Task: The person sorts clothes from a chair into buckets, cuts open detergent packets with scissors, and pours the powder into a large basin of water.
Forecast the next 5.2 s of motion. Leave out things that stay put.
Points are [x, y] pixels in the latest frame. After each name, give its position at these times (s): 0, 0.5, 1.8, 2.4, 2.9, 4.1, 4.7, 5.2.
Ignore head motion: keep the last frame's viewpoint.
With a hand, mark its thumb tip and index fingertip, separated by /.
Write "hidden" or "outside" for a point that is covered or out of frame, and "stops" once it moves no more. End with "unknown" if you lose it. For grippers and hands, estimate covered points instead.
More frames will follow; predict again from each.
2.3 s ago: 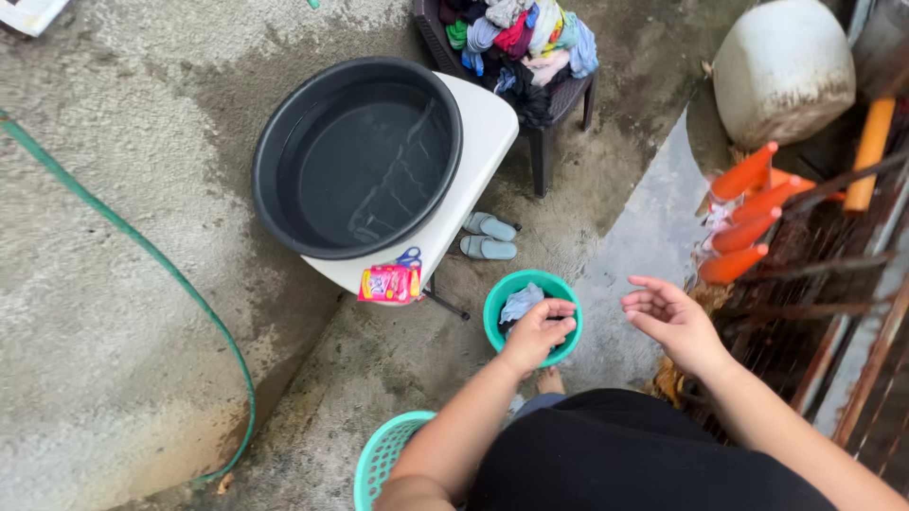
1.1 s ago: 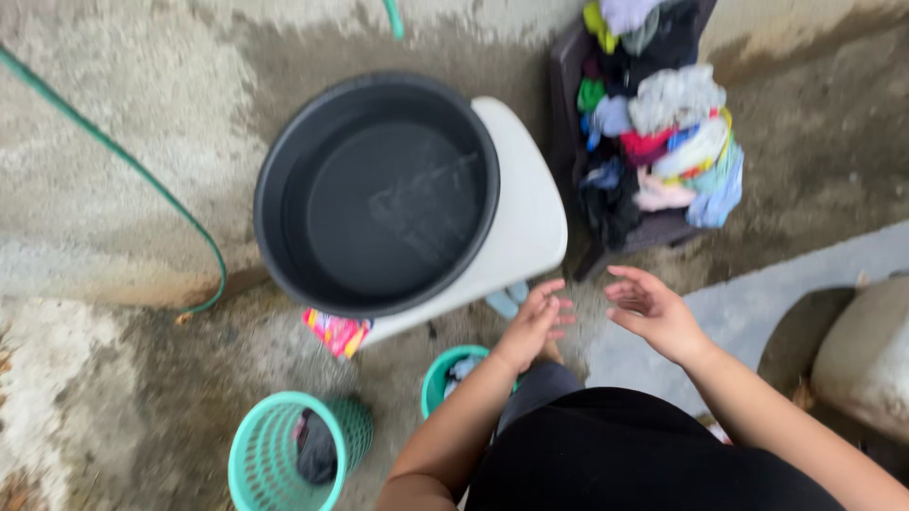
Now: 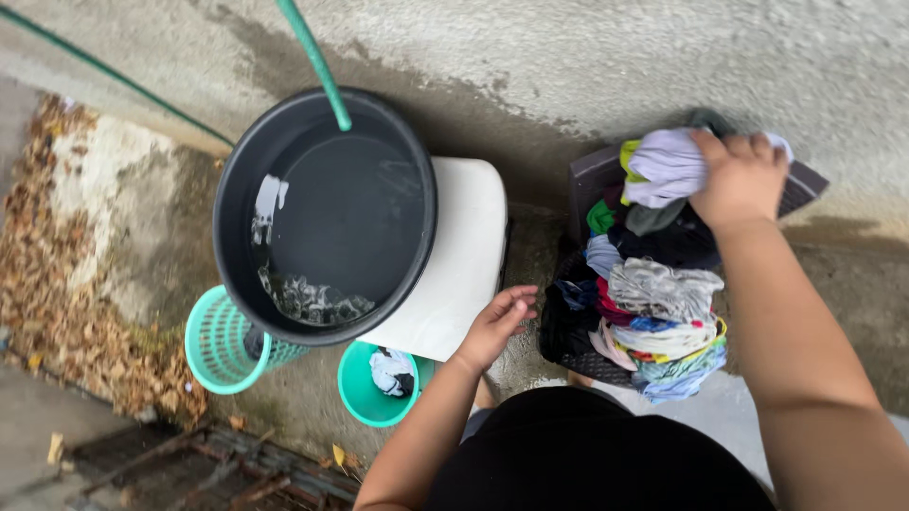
lavender and gray-green clothes bunch: [679, 170] [755, 198] [406, 373] [386, 370] stops
lime green and black clothes bunch: [650, 213] [650, 213] [650, 213] [650, 213] [650, 213] [707, 242] [636, 196] [659, 200]
black garment: hidden hidden hidden hidden hidden [614, 305] [576, 340] [540, 341]
left hand: [524, 303]/[534, 290] [511, 322]/[518, 300] [327, 449]/[330, 429] [364, 412]/[374, 399] [497, 366]/[498, 336] [647, 318]/[609, 249] [570, 306]/[586, 286] [514, 328]/[533, 320]
right hand: [708, 180]/[702, 145] [725, 221]/[750, 182] [321, 458]/[318, 423] [391, 409]/[395, 380] [609, 298]/[624, 265] [734, 271]/[722, 221] [657, 251]/[619, 202] [670, 230]/[634, 194]

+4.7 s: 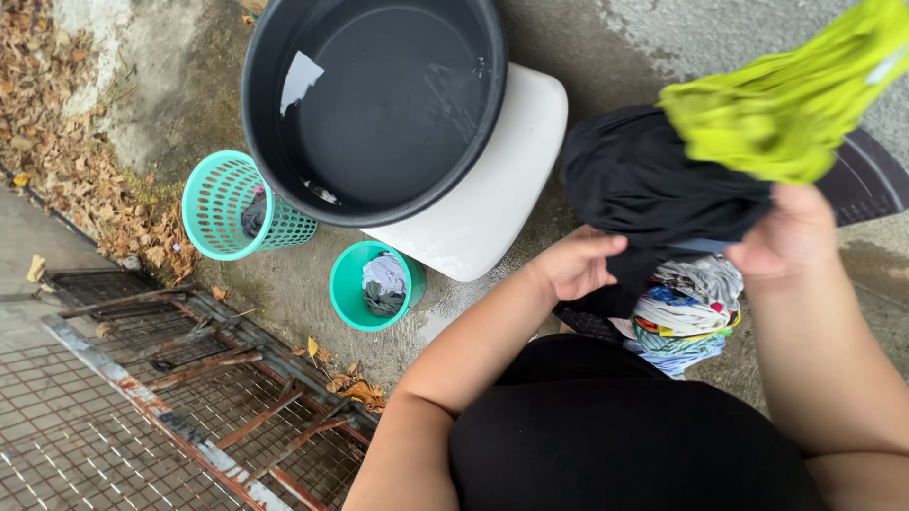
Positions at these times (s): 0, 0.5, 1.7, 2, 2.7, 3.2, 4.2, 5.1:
lime green and black clothes bunch: [739, 142] [762, 154] [465, 256] [429, 255] [382, 268] stops
black garment: [614, 277] [584, 267] [379, 337] [344, 355] [327, 313] [301, 231] [322, 190] [282, 200]
left hand: [622, 241]/[641, 228] [561, 244]/[579, 244] [211, 385]/[225, 358] [165, 404]/[178, 379] [65, 372]/[92, 339] [122, 274]/[128, 265] [146, 214]/[163, 200] [195, 172]/[204, 169]
right hand: [769, 187]/[739, 128] [801, 162]/[767, 119] [395, 303]/[384, 263] [344, 306]/[344, 272] [247, 327]/[239, 323] [116, 206]/[72, 195] [173, 182]/[179, 167] [249, 223]/[263, 209]

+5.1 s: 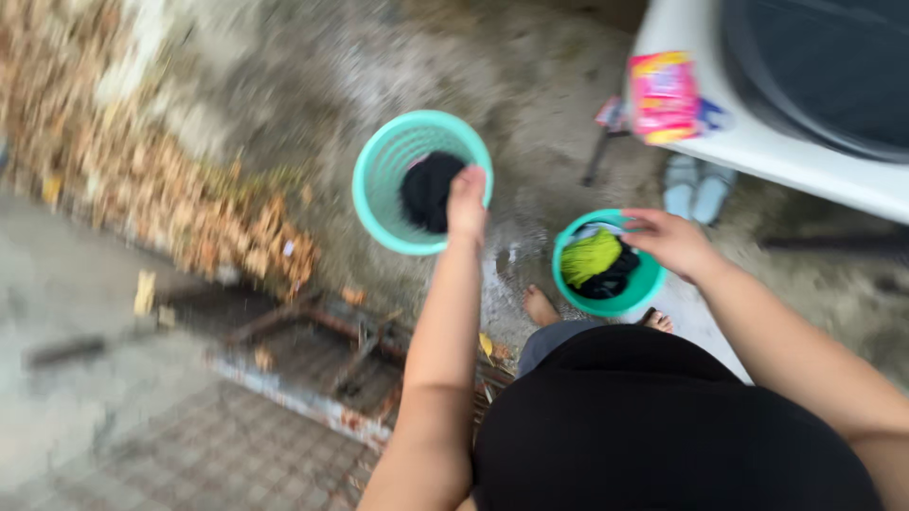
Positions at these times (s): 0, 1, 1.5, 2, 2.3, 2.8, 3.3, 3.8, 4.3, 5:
pink detergent packet: [663, 95] [663, 95] [663, 95] [663, 95] [663, 95] [662, 106] [658, 111] [879, 122] outside outside
blue-handled scissors: [709, 114] [709, 114] [709, 114] [709, 114] [709, 114] [716, 139] [733, 177] outside outside outside
left hand: [483, 170]/[473, 164] outside [845, 235]/[843, 225] [765, 231]/[752, 217] [703, 183]/[660, 163] [666, 110]/[623, 79] [654, 102]/[655, 74] [897, 99]/[892, 94] outside outside/[902, 56]
right hand: [629, 237]/[625, 213] outside outside/[907, 249] [837, 268]/[808, 244] [769, 193]/[764, 166] [701, 168]/[709, 154] [765, 192]/[737, 205] outside outside outside

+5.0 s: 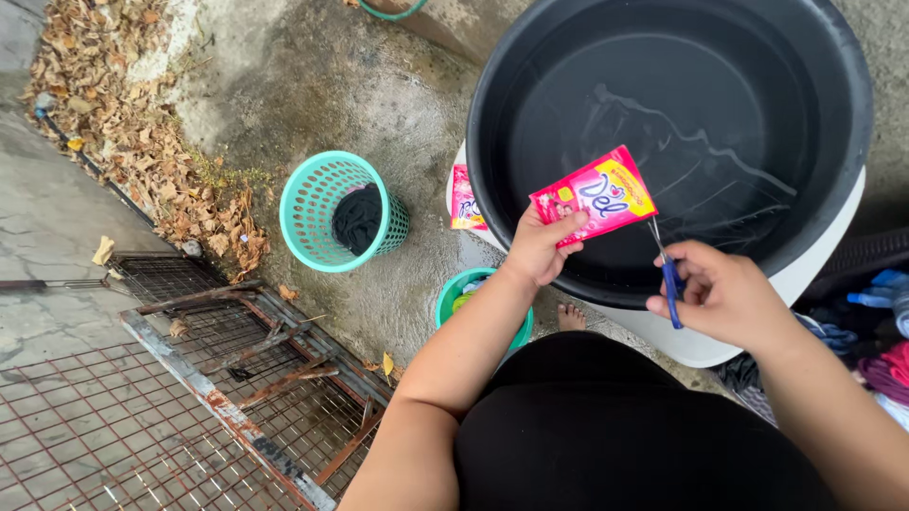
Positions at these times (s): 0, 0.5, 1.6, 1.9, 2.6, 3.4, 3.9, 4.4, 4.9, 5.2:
pink detergent packet: [594, 197] [605, 207] [602, 213] [605, 222] [605, 228] [607, 232] [590, 220] [600, 197] [592, 197] [591, 205]
blue-handled scissors: [666, 268] [658, 259] [651, 246] [651, 244] [647, 237] [648, 230] [698, 218] [699, 213] [695, 219] [695, 236]
narrow pink and yellow packet strip: hidden hidden hidden hidden hidden hidden [716, 208] [714, 203] [707, 210] [708, 229]
left hand: [582, 214]/[577, 195] [595, 225]/[592, 202] [594, 234]/[589, 209] [595, 240]/[592, 215] [594, 249]/[590, 222] [591, 250]/[588, 222] [580, 228]/[580, 212] [598, 185]/[587, 186] [579, 179]/[584, 164] [578, 201]/[574, 172]
right hand: [649, 311]/[660, 268] [644, 299]/[656, 268] [634, 283]/[649, 262] [636, 277]/[652, 257] [631, 269]/[635, 212] [635, 262]/[633, 248] [676, 254]/[693, 204] [678, 240]/[700, 196] [676, 246]/[696, 194] [676, 262]/[700, 212]

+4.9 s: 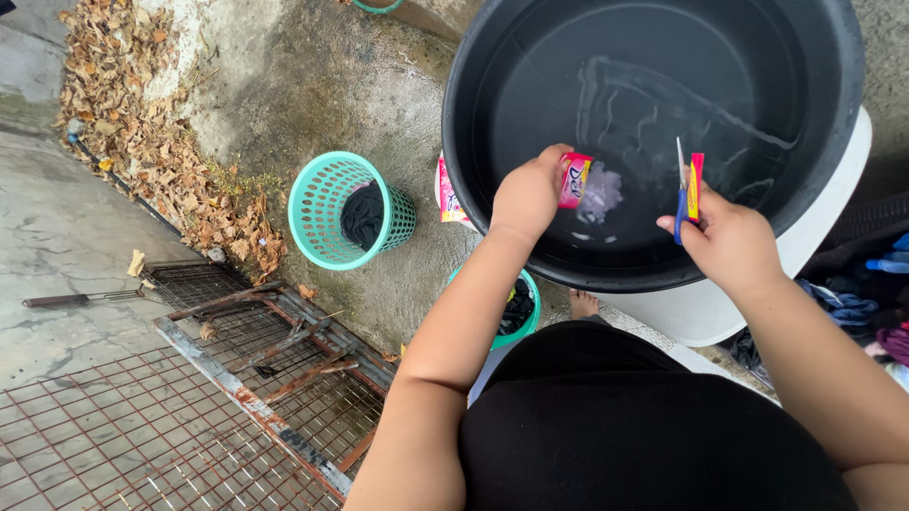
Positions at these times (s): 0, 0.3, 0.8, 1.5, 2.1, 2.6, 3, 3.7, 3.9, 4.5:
pink detergent packet: [572, 180] [573, 187] [581, 205] [584, 214] [594, 216] [599, 212] stops
blue-handled scissors: [683, 194] [684, 212] [685, 329] [705, 278] [681, 300] stops
narrow pink and yellow packet strip: [695, 185] [696, 204] [695, 326] hidden hidden hidden hidden hidden hidden hidden
left hand: [562, 163]/[568, 147] [564, 184]/[559, 156] [568, 205]/[567, 183] [573, 213]/[570, 194] [580, 217]/[579, 200] [594, 220]/[587, 211] [590, 221]/[586, 203] [600, 214]/[599, 208] [600, 213]/[593, 208] [594, 205]/[597, 199]
right hand: [665, 223]/[683, 168] [666, 240]/[687, 187] [675, 348]/[700, 312] [689, 301]/[690, 288] [640, 219]/[646, 199] [628, 199]/[632, 195] [630, 194]/[631, 191] [630, 194]/[629, 191] [628, 197]/[631, 195] [622, 197]/[622, 199]

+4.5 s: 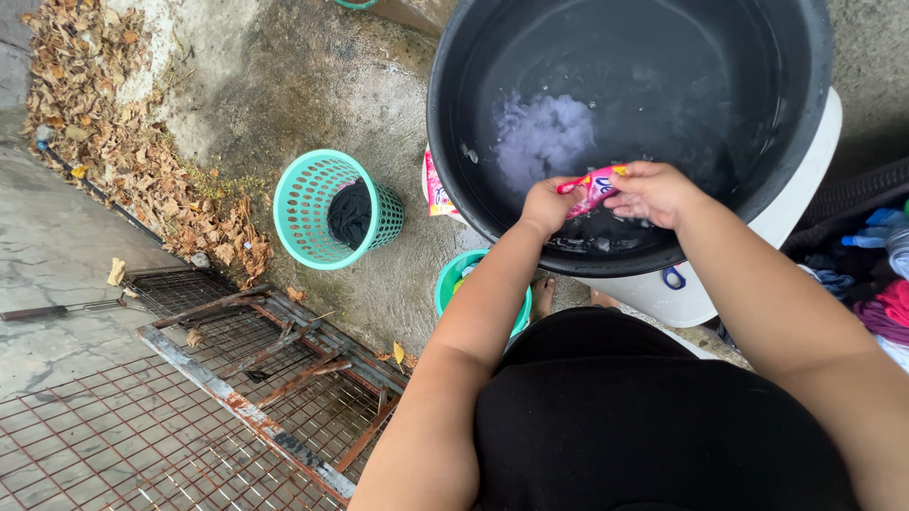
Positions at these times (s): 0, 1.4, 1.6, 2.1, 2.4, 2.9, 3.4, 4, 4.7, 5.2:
pink detergent packet: [591, 190] [603, 194] [607, 190] [588, 195] [579, 190] [594, 188] [594, 204] [594, 211] [590, 196] [621, 169]
left hand: [585, 188]/[588, 183] [587, 195]/[592, 163] [609, 219]/[590, 178] [581, 216]/[571, 188] [587, 207]/[580, 178] [602, 222]/[571, 188] [580, 198]/[580, 193] [587, 206]/[587, 191] [614, 209]/[600, 184] [616, 225]/[572, 140]
right hand: [613, 179]/[612, 181] [605, 187]/[602, 190] [608, 185]/[606, 187] [602, 191]/[598, 189] [597, 200]/[589, 184] [603, 192]/[602, 189] [601, 200]/[612, 193] [608, 202]/[611, 196] [597, 209]/[595, 164] [608, 165]/[613, 144]

